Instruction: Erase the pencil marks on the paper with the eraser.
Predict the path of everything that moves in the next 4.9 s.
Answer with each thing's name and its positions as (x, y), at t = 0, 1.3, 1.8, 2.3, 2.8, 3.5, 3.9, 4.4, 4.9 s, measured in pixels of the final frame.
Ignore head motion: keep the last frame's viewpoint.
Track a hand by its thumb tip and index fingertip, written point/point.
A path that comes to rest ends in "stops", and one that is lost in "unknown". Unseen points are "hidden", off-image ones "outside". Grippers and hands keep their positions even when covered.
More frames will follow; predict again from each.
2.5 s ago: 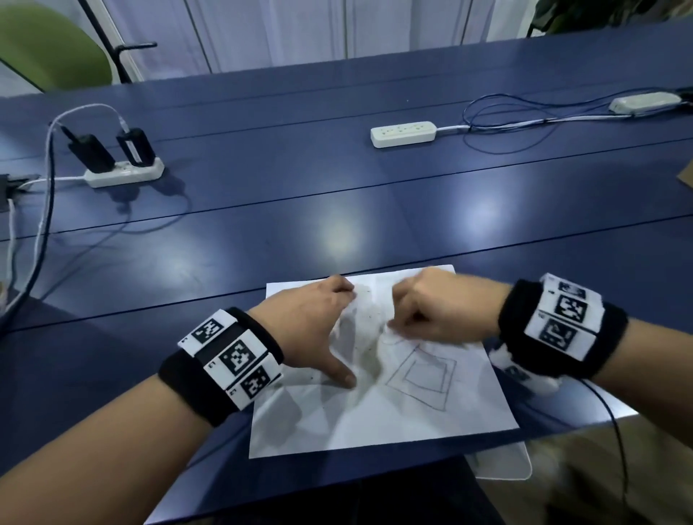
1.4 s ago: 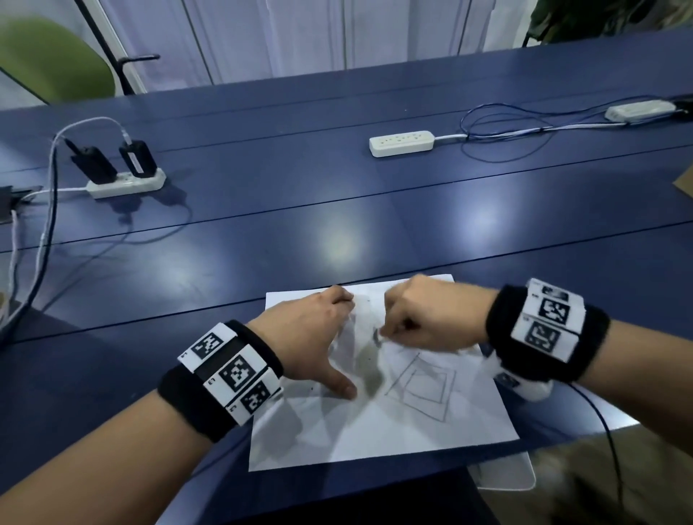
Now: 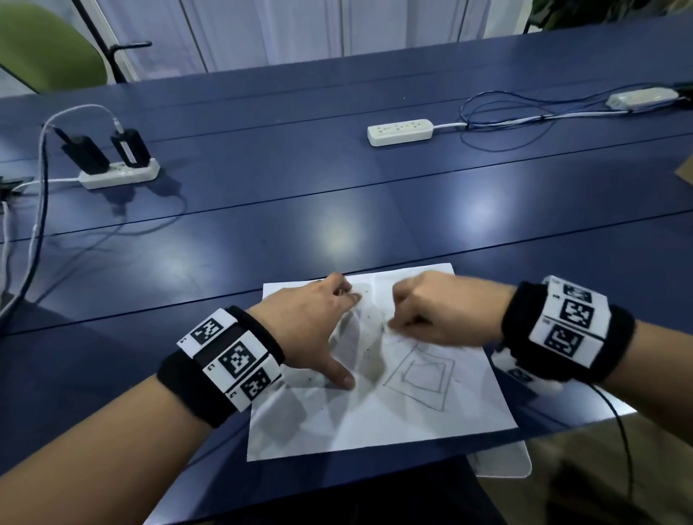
small white eraser: (390, 328) (408, 306) (390, 328) (403, 286) (391, 314) (398, 280) (403, 301) (398, 349) (408, 306)
left hand: (359, 385)/(365, 293) (359, 386)/(365, 292) (358, 384)/(366, 290) (360, 385)/(366, 290) (357, 387)/(363, 297) (374, 377)/(384, 298) (375, 378)/(381, 291) stops
right hand: (400, 327)/(402, 337) (416, 308)/(420, 318) (404, 331)/(405, 338) (412, 287)/(413, 293) (405, 313)/(407, 318) (410, 281)/(409, 288) (414, 300)/(410, 308) (415, 350)/(410, 361) (422, 305)/(419, 314)

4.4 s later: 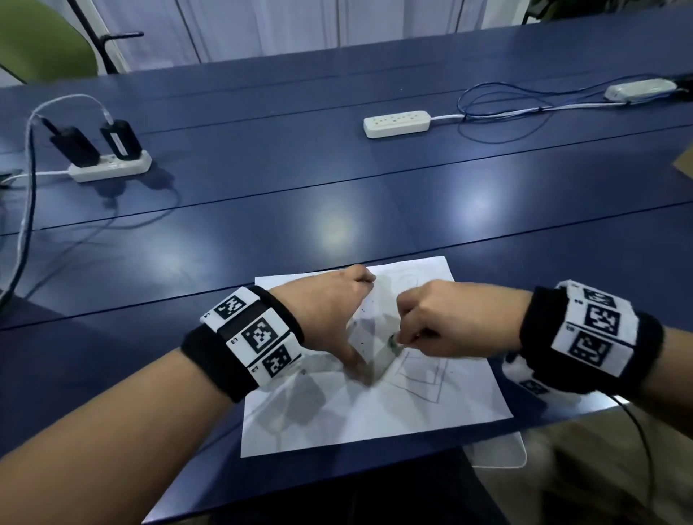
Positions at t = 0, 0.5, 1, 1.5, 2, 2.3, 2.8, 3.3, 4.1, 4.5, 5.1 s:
small white eraser: (394, 342) (405, 299) (397, 335) (392, 294) (394, 337) (405, 320) (404, 317) (409, 291) (394, 315) (396, 330) (408, 308)
right hand: (411, 343)/(407, 354) (419, 298)/(416, 307) (412, 339)/(407, 348) (403, 293)/(392, 299) (414, 340)/(400, 351) (422, 323)/(417, 332) (417, 319)/(416, 328) (416, 293)/(419, 299) (411, 316)/(402, 324) (417, 332)/(406, 342) (422, 309)/(420, 315)

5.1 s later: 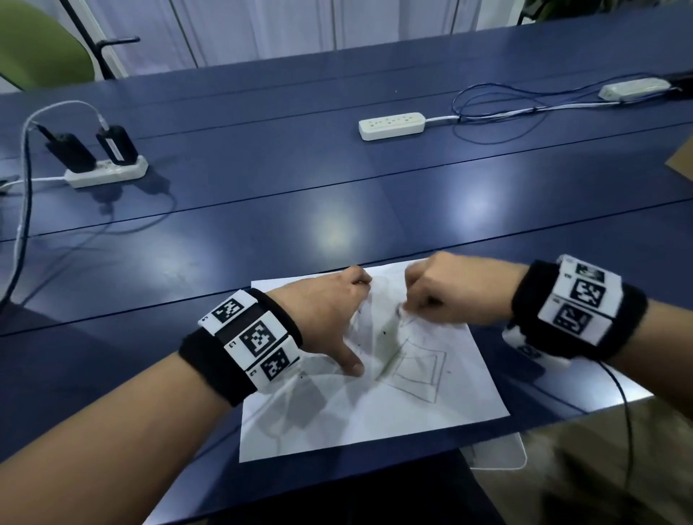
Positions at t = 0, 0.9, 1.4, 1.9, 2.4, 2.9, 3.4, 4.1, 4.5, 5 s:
small white eraser: (403, 310) (408, 283) (398, 290) (390, 304) (408, 269) (403, 310) (417, 277) (412, 270) (418, 298) (425, 294)
left hand: (364, 373)/(370, 290) (367, 374)/(371, 288) (366, 372)/(372, 290) (365, 370)/(373, 287) (369, 372)/(377, 281) (366, 372)/(386, 285) stops
right hand: (417, 310)/(415, 317) (417, 281)/(414, 289) (410, 291)/(407, 298) (403, 305)/(397, 310) (419, 267)/(416, 273) (420, 312)/(420, 316) (425, 278)/(426, 284) (422, 269)/(419, 277) (426, 298)/(429, 304) (434, 294)/(433, 300)

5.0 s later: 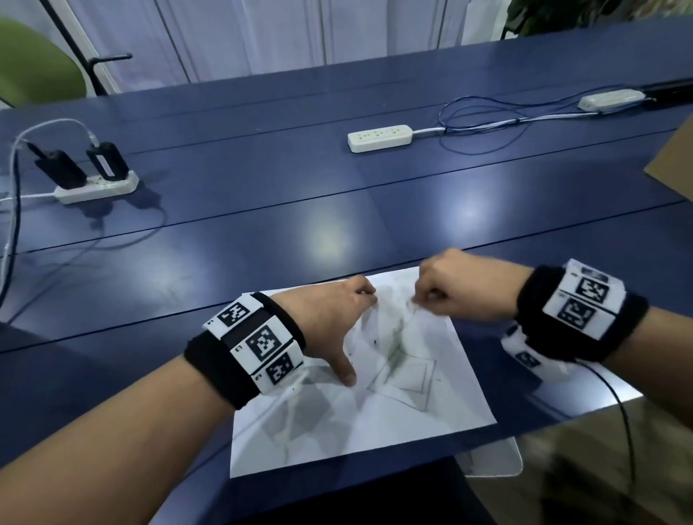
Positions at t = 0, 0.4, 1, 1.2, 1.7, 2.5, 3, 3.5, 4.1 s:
small white eraser: (413, 303) (415, 295) (414, 308) (403, 313) (415, 302) (415, 312) (412, 325) (408, 318) (414, 308)
right hand: (421, 303)/(420, 309) (425, 295)/(425, 302) (423, 308)/(427, 316) (411, 317)/(412, 323) (429, 305)/(428, 311) (427, 313)/(423, 321) (425, 324)/(416, 332) (417, 317)/(399, 320) (426, 308)/(417, 315)

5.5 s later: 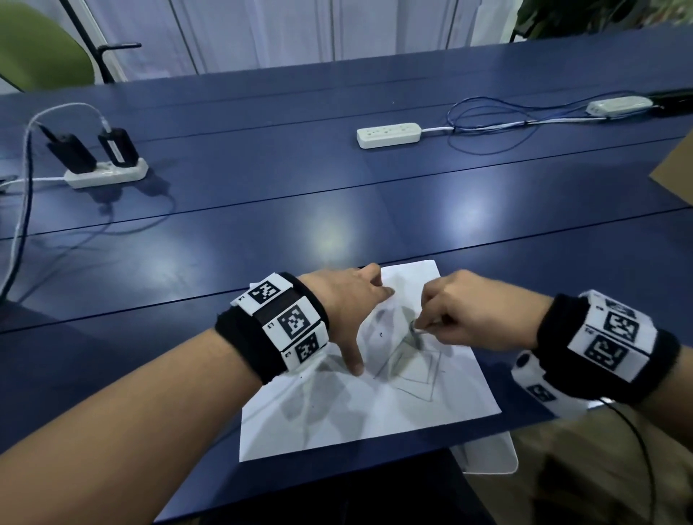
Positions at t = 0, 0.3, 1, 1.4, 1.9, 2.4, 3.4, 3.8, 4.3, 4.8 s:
small white eraser: (416, 328) (410, 316) (398, 307) (422, 270) (422, 307) (406, 308) (393, 331) (378, 353) (388, 314) (383, 361)
white paper sheet with pencil drawings: (358, 354) (358, 354) (358, 354) (358, 354) (364, 329) stops
left hand: (361, 372)/(390, 293) (362, 372)/(392, 291) (361, 371)/(393, 295) (374, 350)/(402, 277) (331, 301)/(357, 270) (382, 368)/(380, 301) (390, 367)/(387, 298) (389, 368)/(385, 302) (387, 370)/(386, 302) (388, 373)/(382, 295)
right hand: (435, 333)/(415, 335) (426, 318)/(405, 321) (416, 308)/(396, 312) (425, 272)/(412, 256) (419, 308)/(426, 313) (409, 307)/(409, 305) (407, 330)/(409, 337) (393, 356)/(396, 363) (399, 313)/(402, 321) (394, 359)/(395, 366)

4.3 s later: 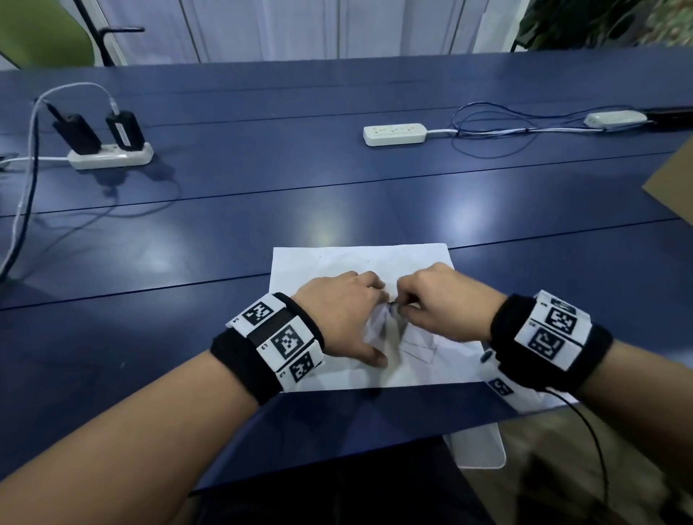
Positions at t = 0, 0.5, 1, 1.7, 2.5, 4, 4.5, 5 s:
small white eraser: (394, 306) (389, 351) (404, 322) (404, 316) (422, 294) (431, 305) stops
left hand: (391, 360)/(391, 295) (393, 363)/(387, 289) (364, 360)/(378, 293) (364, 361)/(378, 294) (364, 360)/(379, 295) (365, 361)/(382, 293) (361, 362)/(379, 294) (386, 314)/(400, 290)
right hand: (405, 306)/(407, 313) (399, 349)/(400, 356) (408, 317)/(417, 323) (410, 311)/(420, 316) (421, 291)/(436, 297) (430, 304)/(446, 309) (432, 304)/(449, 310) (427, 301)/(441, 307)

